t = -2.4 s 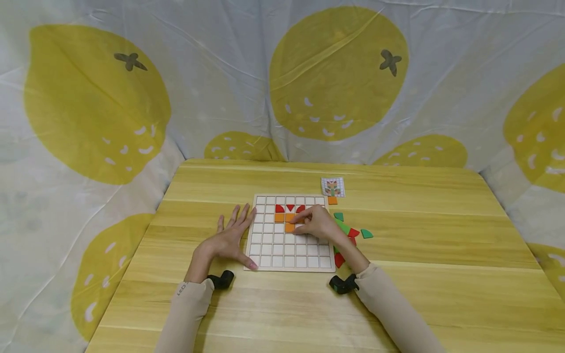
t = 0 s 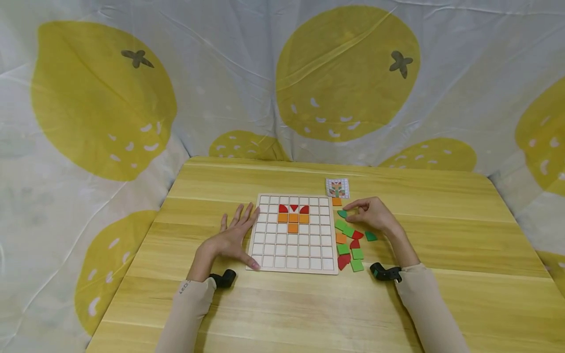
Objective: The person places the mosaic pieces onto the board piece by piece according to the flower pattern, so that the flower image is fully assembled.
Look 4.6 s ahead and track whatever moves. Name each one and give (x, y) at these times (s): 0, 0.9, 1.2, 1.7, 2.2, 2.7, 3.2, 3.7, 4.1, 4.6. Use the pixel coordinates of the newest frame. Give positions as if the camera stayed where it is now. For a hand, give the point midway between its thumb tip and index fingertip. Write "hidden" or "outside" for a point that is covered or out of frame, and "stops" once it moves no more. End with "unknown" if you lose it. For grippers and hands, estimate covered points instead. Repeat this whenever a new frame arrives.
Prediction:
teal quarter-circle tile: (371, 236) (371, 236) (371, 236) (371, 236) (366, 232) (368, 229) (367, 226) (365, 227) (363, 226) (329, 226)
right hand: (341, 216) (341, 213) (351, 218) (366, 231) (362, 231) (363, 227) (362, 227) (361, 228) (359, 226) (323, 226)

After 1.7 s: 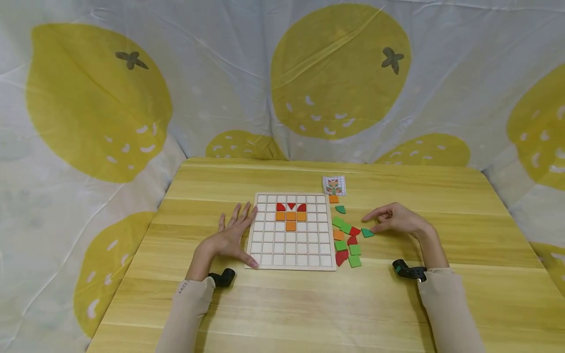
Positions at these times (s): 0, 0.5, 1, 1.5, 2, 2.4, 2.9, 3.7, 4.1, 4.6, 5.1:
teal quarter-circle tile: (367, 232) (363, 227) (365, 225) (364, 222) (362, 223) (360, 222) (326, 223) (302, 227) stops
right hand: (363, 227) (359, 227) (360, 223) (359, 223) (358, 224) (356, 223) (320, 223) (298, 227) (297, 225) (329, 212) (337, 211)

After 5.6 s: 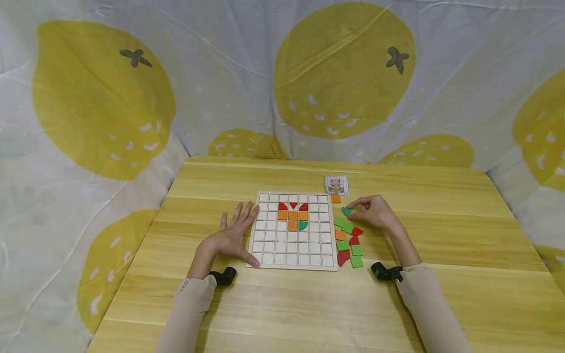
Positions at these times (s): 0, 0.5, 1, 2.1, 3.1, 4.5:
teal quarter-circle tile: (346, 211) (344, 210) (310, 216) (283, 224) stops
right hand: (343, 214) (339, 214) (306, 219) (278, 227) (304, 213) (335, 205)

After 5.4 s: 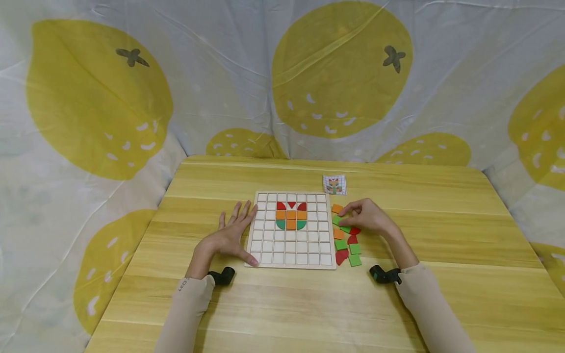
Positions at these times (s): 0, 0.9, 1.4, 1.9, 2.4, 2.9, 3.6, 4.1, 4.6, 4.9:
green square tile: (337, 221) (340, 219) (339, 217) (338, 213) (299, 233) (294, 235) stops
right hand: (334, 222) (337, 222) (337, 219) (333, 216) (295, 235) (290, 236) (290, 234) (331, 223) (356, 227) (354, 230)

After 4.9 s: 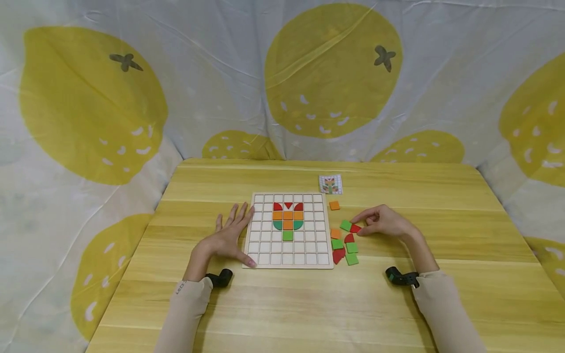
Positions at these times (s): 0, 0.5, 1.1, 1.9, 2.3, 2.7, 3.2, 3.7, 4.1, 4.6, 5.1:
red quarter-circle tile: (355, 228) (357, 224) (356, 222) (356, 226) (355, 225) (340, 216) (301, 235) stops
right hand: (351, 229) (356, 226) (354, 224) (355, 226) (352, 226) (336, 219) (297, 236) (296, 237) (295, 239) (308, 227) (337, 210)

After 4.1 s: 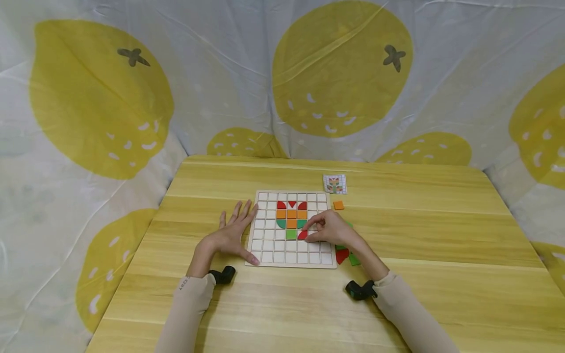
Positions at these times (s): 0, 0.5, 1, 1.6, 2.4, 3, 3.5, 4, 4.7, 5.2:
green square tile: (347, 227) (347, 227) (347, 227) (347, 227) (346, 225) (352, 217) (341, 216) (318, 233) (314, 234) (314, 235)
right hand: (299, 237) (311, 226) (341, 210) (343, 211) (343, 220) (347, 220) (337, 219) (313, 235) stops

